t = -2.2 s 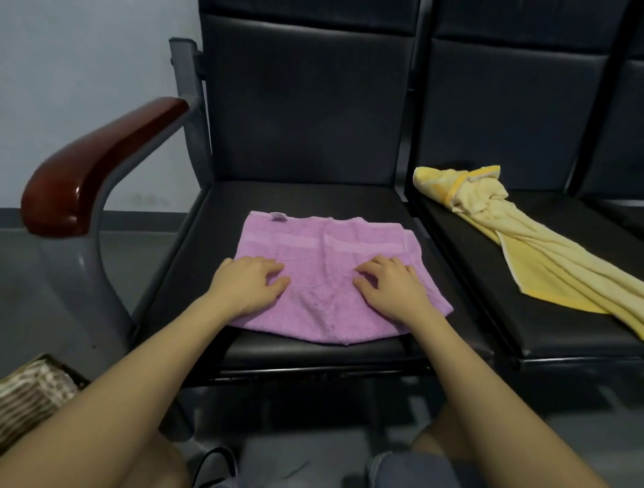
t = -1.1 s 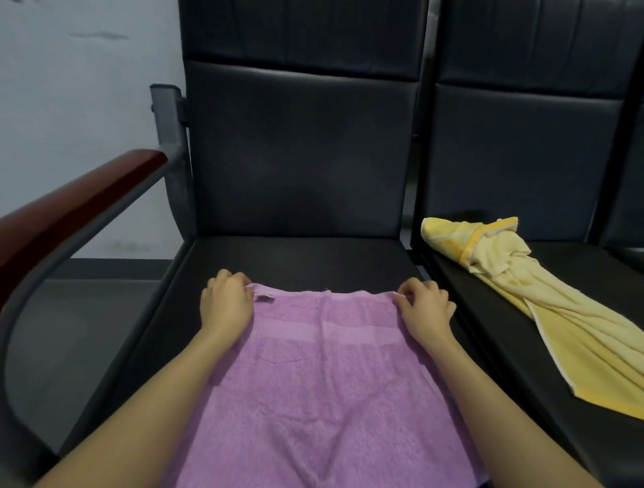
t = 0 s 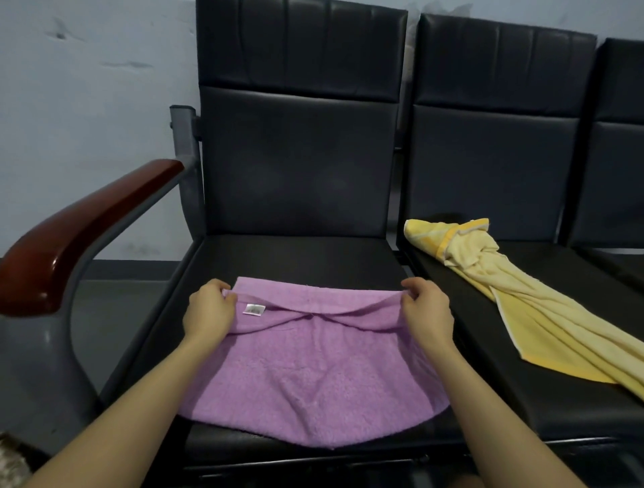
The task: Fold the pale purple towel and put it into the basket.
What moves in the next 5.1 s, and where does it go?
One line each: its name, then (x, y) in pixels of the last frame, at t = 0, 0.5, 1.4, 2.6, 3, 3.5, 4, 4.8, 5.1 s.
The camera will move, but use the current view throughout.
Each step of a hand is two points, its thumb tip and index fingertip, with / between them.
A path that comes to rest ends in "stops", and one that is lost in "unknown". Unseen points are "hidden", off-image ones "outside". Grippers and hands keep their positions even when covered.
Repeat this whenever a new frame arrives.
pale purple towel: (317, 360) (316, 357) (319, 316) (313, 283) (316, 273) (334, 175) (328, 320) (325, 312) (324, 316)
left hand: (227, 291)/(227, 288) (248, 278)/(245, 278) (229, 212)/(228, 211) (173, 164)/(175, 152) (201, 160)/(201, 160) (191, 87)/(190, 82) (207, 251)/(214, 250) (244, 246)/(242, 243) (255, 262)/(251, 248)
right hand: (412, 290)/(405, 278) (406, 292)/(407, 290) (428, 236)/(423, 232) (478, 169)/(472, 167) (454, 175)/(452, 173) (497, 112)/(495, 107) (440, 259)/(434, 259) (407, 262)/(404, 261) (393, 274)/(399, 267)

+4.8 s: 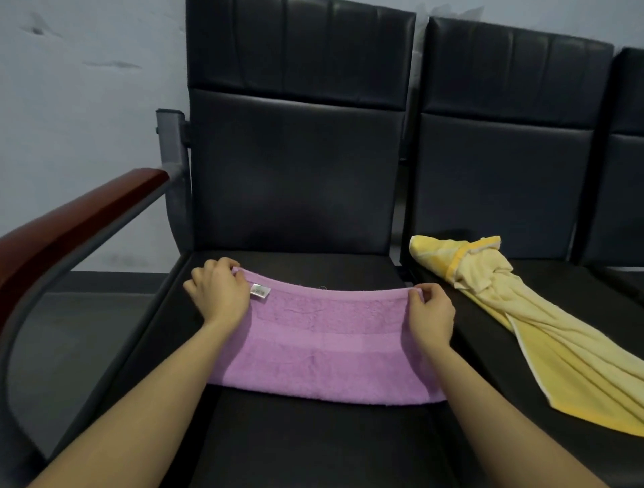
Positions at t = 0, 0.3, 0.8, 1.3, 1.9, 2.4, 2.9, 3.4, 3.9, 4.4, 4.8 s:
pale purple towel: (324, 344) (323, 347) (319, 351) (306, 417) (289, 415) (302, 416) (371, 412) (352, 403) (347, 382) (338, 382) (341, 393)
left hand: (234, 268)/(231, 264) (246, 286)/(242, 268) (296, 339)/(291, 311) (262, 369)/(259, 332) (197, 352)/(209, 330) (287, 342)/(298, 323) (405, 348)/(408, 327) (326, 360)/(331, 348) (322, 355)/(328, 330) (322, 389)/(321, 352) (313, 436)/(309, 421)
right hand: (417, 288)/(413, 286) (400, 300)/(406, 291) (344, 340)/(345, 314) (337, 397)/(335, 370) (293, 402)/(289, 364) (326, 368)/(323, 352) (415, 363)/(407, 353) (401, 352)/(400, 321) (378, 348)/(368, 333) (350, 372)/(343, 347) (363, 440)/(368, 396)

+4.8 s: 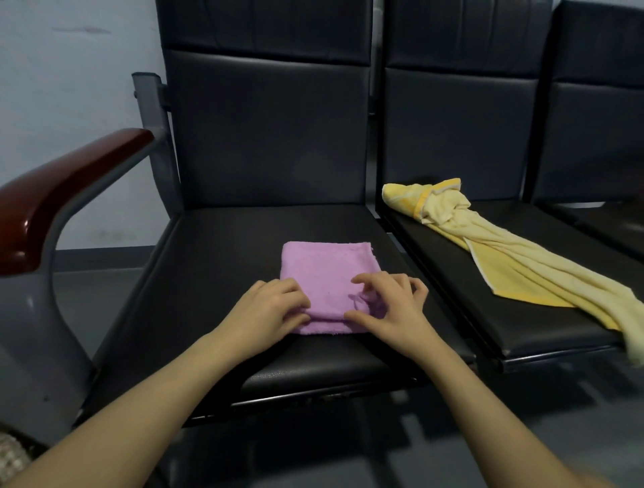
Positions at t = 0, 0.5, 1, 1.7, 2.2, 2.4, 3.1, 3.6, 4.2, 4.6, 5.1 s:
pale purple towel: (328, 286) (334, 290) (331, 287) (335, 274) (335, 259) (348, 262) (337, 284) (341, 285) (338, 284) (296, 248) outside
left hand: (308, 317)/(304, 314) (309, 325)/(296, 316) (286, 319)/(292, 299) (291, 251)/(285, 226) (300, 222)/(283, 218) (342, 250)/(330, 252) (301, 264)/(308, 261) (303, 258)/(301, 252) (308, 269)/(312, 253) (250, 214)/(250, 186) outside
right hand: (347, 312)/(350, 287) (362, 327)/(373, 316) (372, 318)/(370, 305) (381, 262)/(379, 254) (379, 239)/(379, 237) (378, 243)/(378, 242) (372, 261)/(367, 263) (370, 270)/(374, 259) (371, 273)/(367, 263) (334, 236)/(333, 225) (70, 283)/(68, 270)

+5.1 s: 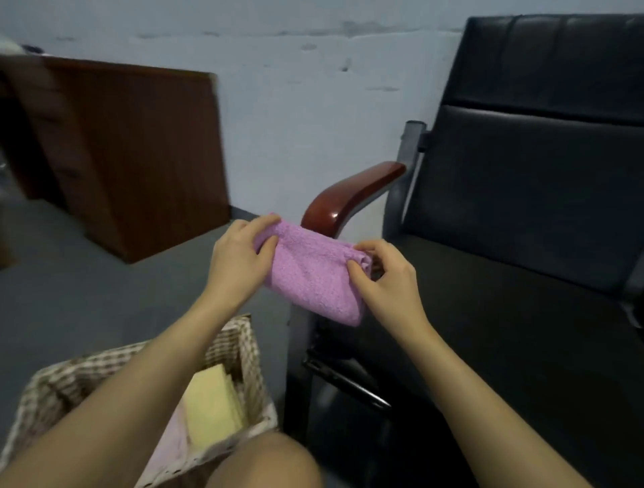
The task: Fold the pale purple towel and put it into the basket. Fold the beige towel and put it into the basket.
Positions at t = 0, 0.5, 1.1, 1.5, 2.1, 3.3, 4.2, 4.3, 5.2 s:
pale purple towel: (313, 272) (155, 385) (81, 473) (79, 471) (44, 456) hidden hidden hidden hidden
left hand: (272, 236)/(276, 215) (132, 361)/(139, 348) (117, 432)/(105, 408) (112, 426)/(114, 402) (168, 312)/(172, 303) outside outside outside outside
right hand: (350, 261)/(352, 252) (186, 373)/(190, 355) (127, 437)/(127, 403) (137, 446)/(127, 408) (207, 308)/(206, 291) outside outside outside outside

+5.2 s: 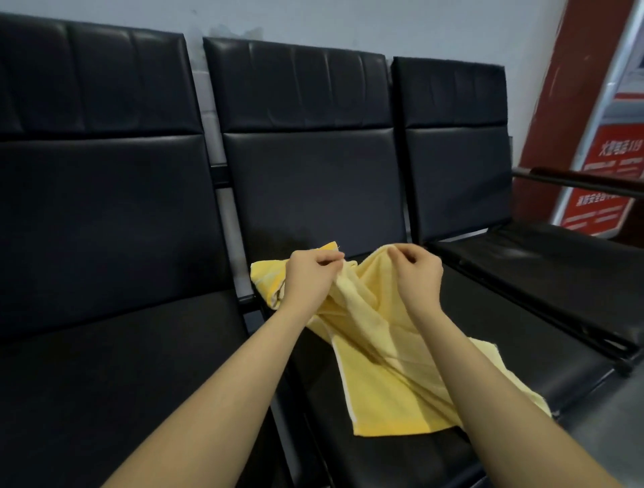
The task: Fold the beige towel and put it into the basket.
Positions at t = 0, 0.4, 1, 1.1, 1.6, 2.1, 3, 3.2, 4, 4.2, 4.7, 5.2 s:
beige (pale yellow) towel: (392, 327) (376, 269) (98, 436) outside outside outside outside outside outside outside outside outside
left hand: (337, 258)/(342, 251) (343, 141)/(346, 128) outside/(10, 209) outside outside outside outside outside outside outside outside outside
right hand: (393, 248)/(384, 250) (410, 146)/(397, 143) (148, 254)/(134, 250) (106, 317)/(91, 318) outside outside/(80, 477) outside/(9, 276) outside (51, 158)/(52, 89) (65, 186)/(77, 161) (110, 251)/(101, 253) (97, 128)/(88, 128)

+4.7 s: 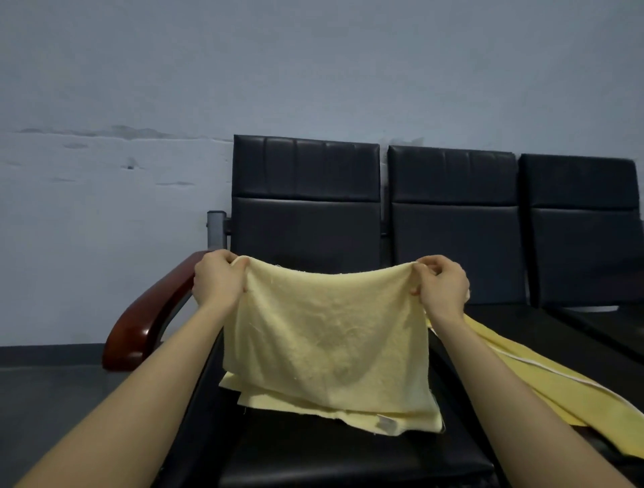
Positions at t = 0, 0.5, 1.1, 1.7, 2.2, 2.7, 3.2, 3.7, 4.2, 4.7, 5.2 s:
beige (pale yellow) towel: (330, 344) (330, 296) (331, 336) (322, 366) (323, 413) (329, 429) (323, 416) (321, 415) (328, 431) (316, 437) (310, 443)
left hand: (240, 255)/(243, 263) (261, 205)/(264, 208) (256, 281)/(260, 287) (293, 353)/(285, 342) (297, 392)/(288, 393) (274, 343)/(272, 338) (258, 346)/(256, 347) (252, 323)/(256, 316) (243, 346)/(238, 330) (250, 369)/(252, 362) (237, 373)/(238, 373)
right hand: (422, 260)/(417, 261) (413, 211)/(409, 211) (400, 285)/(397, 286) (349, 356)/(346, 341) (349, 387)/(347, 387) (371, 340)/(369, 337) (371, 339)/(371, 339) (379, 329)/(370, 325) (405, 341)/(400, 333) (343, 366)/(338, 368) (279, 361)/(279, 356)

